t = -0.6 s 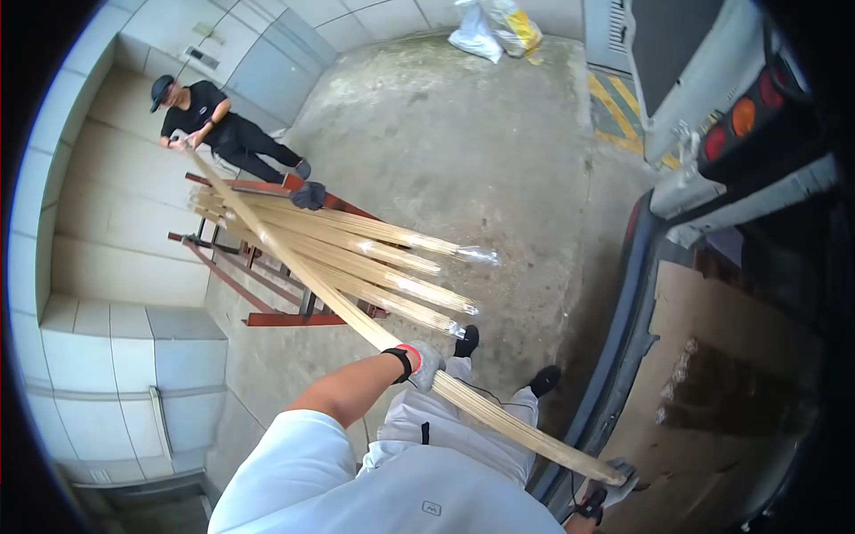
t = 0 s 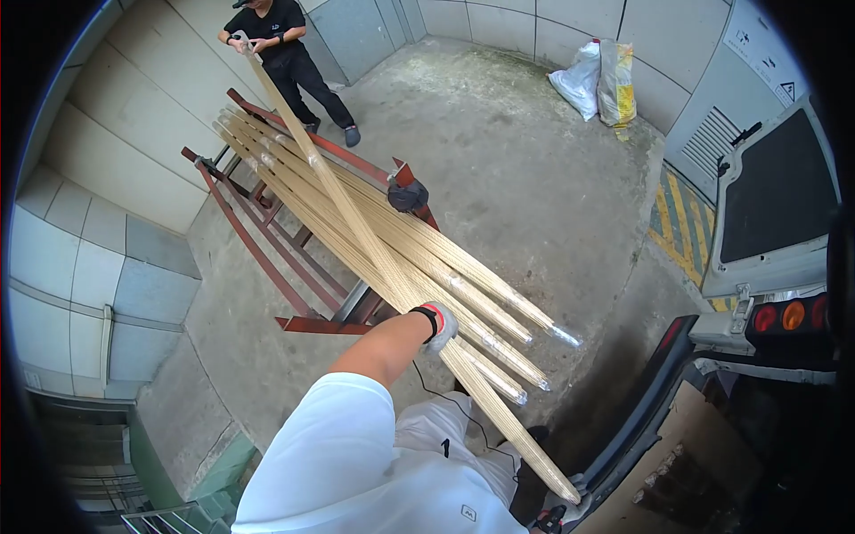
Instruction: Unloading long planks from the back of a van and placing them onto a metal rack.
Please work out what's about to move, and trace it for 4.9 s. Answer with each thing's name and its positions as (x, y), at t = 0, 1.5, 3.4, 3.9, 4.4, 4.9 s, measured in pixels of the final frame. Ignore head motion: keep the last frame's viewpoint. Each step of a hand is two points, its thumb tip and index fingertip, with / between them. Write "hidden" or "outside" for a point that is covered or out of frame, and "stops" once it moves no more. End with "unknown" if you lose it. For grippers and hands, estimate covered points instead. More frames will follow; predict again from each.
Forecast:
wrapped bundle of long wooden planks: (367, 244) (287, 248) (613, 460) stops
wrapped bundle of long wooden planks: hidden hidden (680, 514) (677, 513) (691, 521) (697, 525)
left hand: (426, 349)/(445, 336) (413, 339)/(418, 344) (552, 445)/(546, 443) (639, 486)/(642, 479) (633, 503)/(632, 492) (637, 513)/(636, 502)
right hand: (591, 493)/(585, 492) (520, 424)/(512, 425) (633, 492)/(628, 497) (645, 486)/(638, 498) (645, 494)/(636, 499) (651, 501)/(652, 492)

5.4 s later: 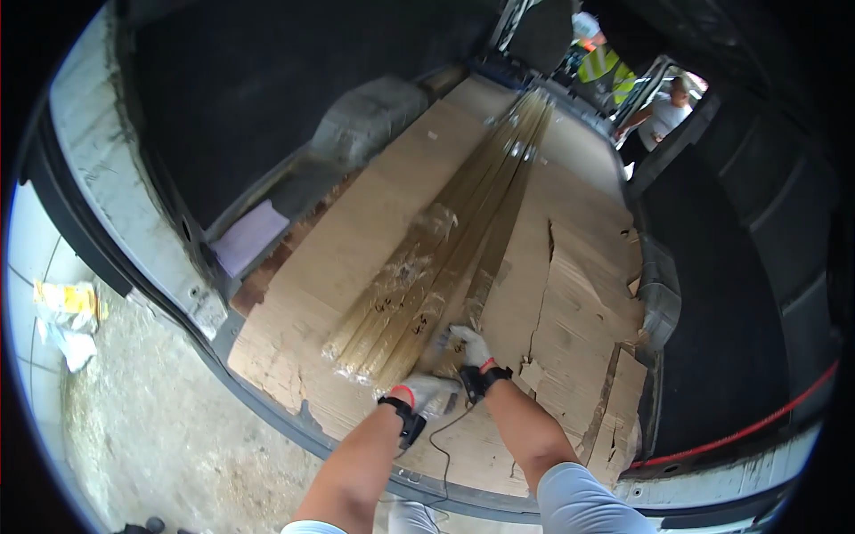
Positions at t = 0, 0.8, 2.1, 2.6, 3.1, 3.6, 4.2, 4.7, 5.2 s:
wrapped bundle of long wooden planks: (502, 222) (480, 430) outside outside outside outside (329, 526) (351, 492) (374, 484)
left hand: (463, 385)/(460, 390) outside outside unknown
right hand: (456, 328)/(447, 327) outside (355, 492)/(350, 497) outside (357, 483)/(354, 488) outside (417, 501)/(412, 505) (450, 490)/(444, 487) (473, 445)/(457, 449)

